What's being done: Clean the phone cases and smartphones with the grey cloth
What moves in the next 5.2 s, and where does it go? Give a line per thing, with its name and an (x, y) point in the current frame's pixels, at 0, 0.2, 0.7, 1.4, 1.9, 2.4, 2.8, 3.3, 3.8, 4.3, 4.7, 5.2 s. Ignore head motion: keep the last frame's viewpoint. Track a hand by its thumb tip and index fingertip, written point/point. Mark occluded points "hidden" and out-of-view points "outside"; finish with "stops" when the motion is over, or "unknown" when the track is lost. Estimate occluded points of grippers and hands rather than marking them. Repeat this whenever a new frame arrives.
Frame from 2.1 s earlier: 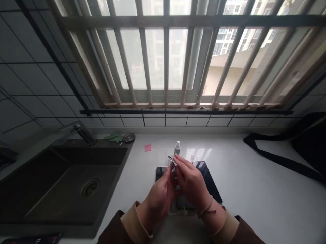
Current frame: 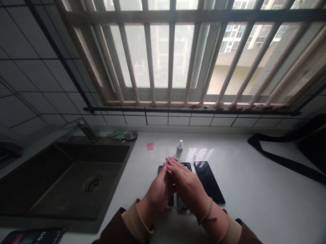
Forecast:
clear phone case: (170, 182) (170, 182) (167, 176) (158, 173) (158, 171) (164, 173) (167, 175) (162, 170) (176, 182) (168, 173) (157, 166) (163, 171)
grey cleaning cloth: (170, 161) (170, 161) (165, 172) (155, 186) (161, 188) (191, 156) (168, 168) (168, 185) (178, 161) (169, 166) (165, 176) (180, 166)
left hand: (167, 164)/(178, 159) (168, 164)/(179, 160) (163, 161)/(172, 156) (151, 157)/(160, 153) (151, 155)/(159, 152) (159, 156)/(169, 154) (164, 160)/(174, 155) (156, 155)/(162, 152) (172, 164)/(178, 158) (162, 159)/(166, 153) (151, 153)/(154, 150) (158, 155)/(162, 154)
right hand: (174, 173)/(165, 167) (175, 174)/(166, 167) (171, 179)/(161, 173) (163, 195)/(153, 193) (168, 188)/(163, 195) (197, 157)/(190, 151) (174, 176)/(163, 169) (172, 180)/(165, 185) (184, 168)/(177, 156) (176, 174)/(166, 168) (171, 181)/(162, 177) (186, 158)/(178, 160)

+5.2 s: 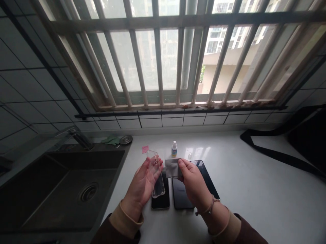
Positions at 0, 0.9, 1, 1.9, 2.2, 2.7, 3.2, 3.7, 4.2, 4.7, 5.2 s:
clear phone case: (156, 174) (170, 184) (170, 184) (155, 174) (154, 174) (156, 176) (154, 175) (153, 176) (157, 183) (158, 181) (155, 177)
grey cleaning cloth: (172, 168) (171, 169) (171, 169) (161, 185) (162, 188) (157, 188) (157, 192) (162, 184) (165, 171) (162, 178) (159, 196)
left hand: (150, 158)/(155, 157) (169, 175)/(168, 159) (170, 174)/(169, 159) (152, 161)/(154, 156) (149, 158)/(154, 158) (150, 161)/(158, 160) (149, 160)/(156, 160) (148, 159)/(156, 160) (159, 163)/(166, 166) (157, 161)/(164, 165) (152, 160)/(156, 161)
right hand: (178, 159)/(171, 162) (179, 162)/(171, 163) (179, 162)/(170, 163) (167, 173)/(161, 178) (165, 176)/(161, 182) (160, 187)/(154, 184) (160, 194)/(155, 197) (167, 180)/(161, 180) (169, 175)/(162, 175) (167, 183)/(162, 187) (165, 198)/(157, 200)

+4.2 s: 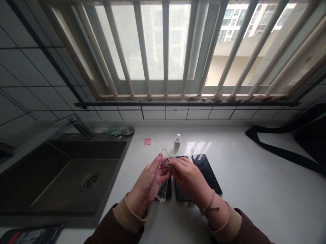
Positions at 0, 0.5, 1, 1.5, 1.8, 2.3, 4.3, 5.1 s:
clear phone case: (161, 175) (162, 173) (158, 169) (170, 173) (171, 174) (167, 174) (164, 167) (159, 166)
grey cleaning cloth: (170, 163) (167, 171) (164, 187) (176, 162) (182, 160) (179, 162) (186, 153) (159, 171)
left hand: (163, 155)/(170, 158) (161, 154)/(168, 157) (156, 152)/(160, 153) (176, 169)/(170, 150) (184, 176)/(177, 153) (174, 168)/(170, 151) (159, 152)/(163, 147) (152, 153)/(157, 150)
right hand: (173, 168)/(166, 167) (171, 175)/(166, 179) (169, 190)/(162, 192) (181, 155)/(177, 154) (186, 153)/(183, 152) (185, 158)/(183, 156) (192, 152)/(189, 147) (166, 185)/(152, 175)

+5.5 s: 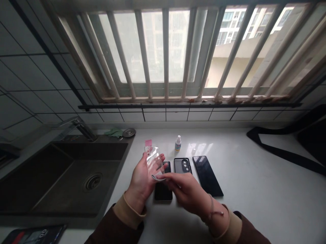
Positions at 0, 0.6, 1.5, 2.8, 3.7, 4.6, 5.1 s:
clear phone case: (155, 164) (165, 176) (163, 174) (168, 178) (153, 166) (147, 163) (142, 176)
grey cleaning cloth: (159, 178) (167, 161) (187, 152) (167, 161) (154, 181) (170, 163) (170, 163)
left hand: (148, 153)/(157, 151) (164, 158)/(172, 158) (160, 157)/(171, 157) (165, 160)/(178, 156) (148, 155)/(156, 150) (152, 156)/(143, 148) (149, 166)/(137, 166)
right hand: (166, 183)/(156, 179) (175, 172)/(163, 164) (190, 156)/(185, 148) (176, 171)/(164, 161) (165, 190)/(149, 188) (180, 168)/(169, 156) (180, 167)/(170, 156)

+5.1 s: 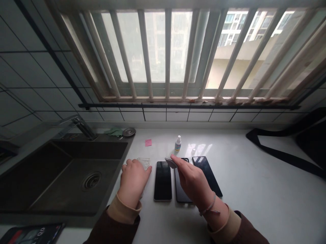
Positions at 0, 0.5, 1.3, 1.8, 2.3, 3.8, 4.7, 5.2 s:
grey cleaning cloth: (171, 163) (174, 161) (176, 161) (172, 165) (174, 166) hidden (171, 155) (161, 168)
black smartphone with silver edge: (162, 181) (162, 181) (165, 179) (164, 170) (171, 177) (169, 160) (174, 166) (163, 160)
left hand: (149, 166)/(137, 165) (157, 164)/(144, 156) (169, 181)/(159, 159) (170, 171)/(155, 155) (174, 171)/(165, 159) (163, 152)/(181, 153) (168, 156)/(178, 150) (159, 153)/(175, 154)
right hand: (180, 167)/(170, 155) (182, 165)/(173, 154) (183, 162)/(176, 154) (178, 161)/(172, 159) (178, 161)/(173, 161) unknown

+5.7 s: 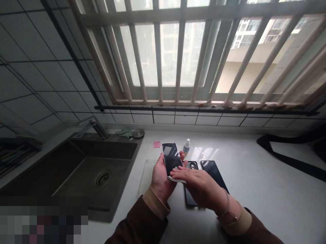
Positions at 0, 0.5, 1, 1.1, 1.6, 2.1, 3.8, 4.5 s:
grey cleaning cloth: (176, 178) (196, 147) (178, 178) (179, 181) (196, 153) (175, 176) hidden (189, 158)
black smartphone with silver edge: (173, 160) (186, 169) (176, 162) (175, 162) (181, 165) (175, 162) (187, 173) (182, 169)
left hand: (165, 153)/(177, 150) (179, 156)/(191, 156) (170, 154)/(183, 152) (168, 153)/(182, 152) (173, 154)/(184, 151) (167, 154)/(181, 152) (182, 157)/(199, 166) (177, 156)/(189, 158)
right hand: (184, 180)/(171, 176) (203, 157)/(195, 147) (187, 179)/(175, 179) (188, 183)/(175, 183) (201, 162)/(194, 150) (185, 185)/(170, 177) unknown

